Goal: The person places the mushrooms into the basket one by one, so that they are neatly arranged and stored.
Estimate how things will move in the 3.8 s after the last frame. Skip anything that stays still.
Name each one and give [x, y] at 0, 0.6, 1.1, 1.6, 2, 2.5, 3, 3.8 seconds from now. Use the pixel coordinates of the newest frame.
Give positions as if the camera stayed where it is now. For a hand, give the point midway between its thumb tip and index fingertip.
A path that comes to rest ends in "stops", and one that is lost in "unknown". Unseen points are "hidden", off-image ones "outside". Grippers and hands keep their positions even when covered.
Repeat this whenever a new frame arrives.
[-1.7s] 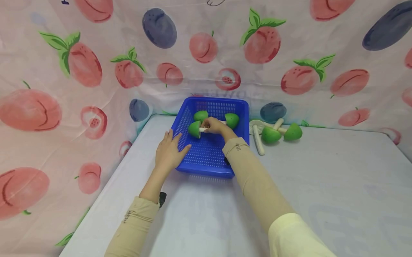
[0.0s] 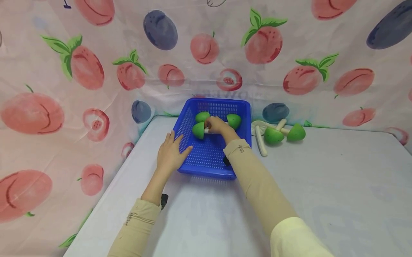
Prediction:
right hand: [207, 130] [210, 127] [201, 116] [204, 99] [229, 95] [260, 106] [274, 120] [278, 129]

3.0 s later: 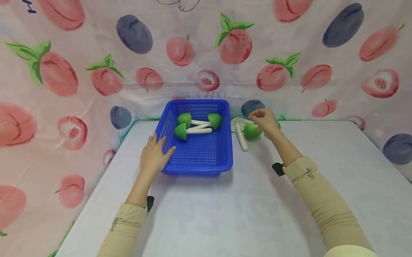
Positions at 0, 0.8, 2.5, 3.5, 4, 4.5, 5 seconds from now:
green-capped toy mushroom: [253, 130] [253, 130] [251, 128] [253, 121] [250, 116] [247, 114] [238, 118]
right hand: [250, 116] [255, 125] [252, 126] [256, 120] [252, 118] [249, 113] [242, 117]

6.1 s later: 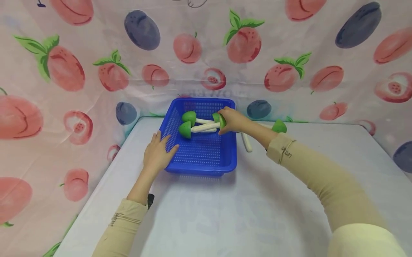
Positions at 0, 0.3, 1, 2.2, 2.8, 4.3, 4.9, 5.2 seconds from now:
green-capped toy mushroom: [216, 125] [213, 125] [212, 131] [210, 133] [211, 133] stops
right hand: [219, 124] [218, 125] [215, 131] [211, 130] [208, 128] [218, 115] [231, 115] [238, 117]

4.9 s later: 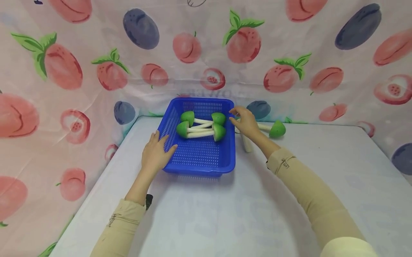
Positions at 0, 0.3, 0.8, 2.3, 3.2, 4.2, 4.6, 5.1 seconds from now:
green-capped toy mushroom: [246, 141] [246, 141] [246, 141] [245, 130] [245, 119] [228, 107] [217, 100] [192, 96]
right hand: [231, 115] [237, 117] [244, 125] [246, 137] [246, 126] [240, 114] [229, 107] [206, 103]

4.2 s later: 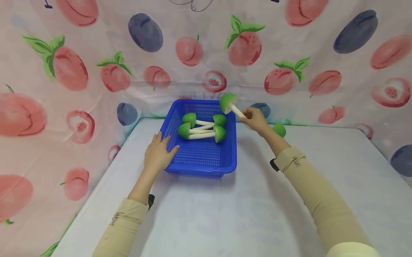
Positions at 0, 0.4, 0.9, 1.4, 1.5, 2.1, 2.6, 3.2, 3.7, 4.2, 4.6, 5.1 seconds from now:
green-capped toy mushroom: [232, 106] [220, 99] [197, 95] [180, 101] [177, 106] [178, 123] [183, 131] [183, 141] [184, 145] stops
right hand: [241, 116] [230, 108] [208, 105] [191, 111] [189, 115] [189, 128] [189, 136] [189, 142] [190, 147] [191, 145] stops

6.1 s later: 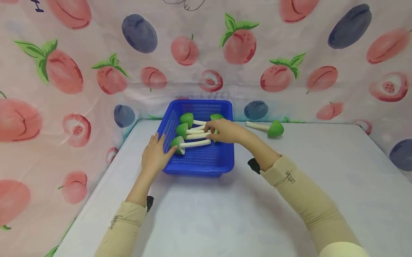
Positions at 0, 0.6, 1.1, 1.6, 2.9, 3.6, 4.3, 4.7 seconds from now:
green-capped toy mushroom: [270, 128] [270, 128] [270, 128] [270, 128] [266, 129] [268, 129] [265, 125] [262, 122]
right hand: [207, 136] [240, 135] [260, 140] [278, 129] [269, 125] [272, 128] [268, 124] [265, 122]

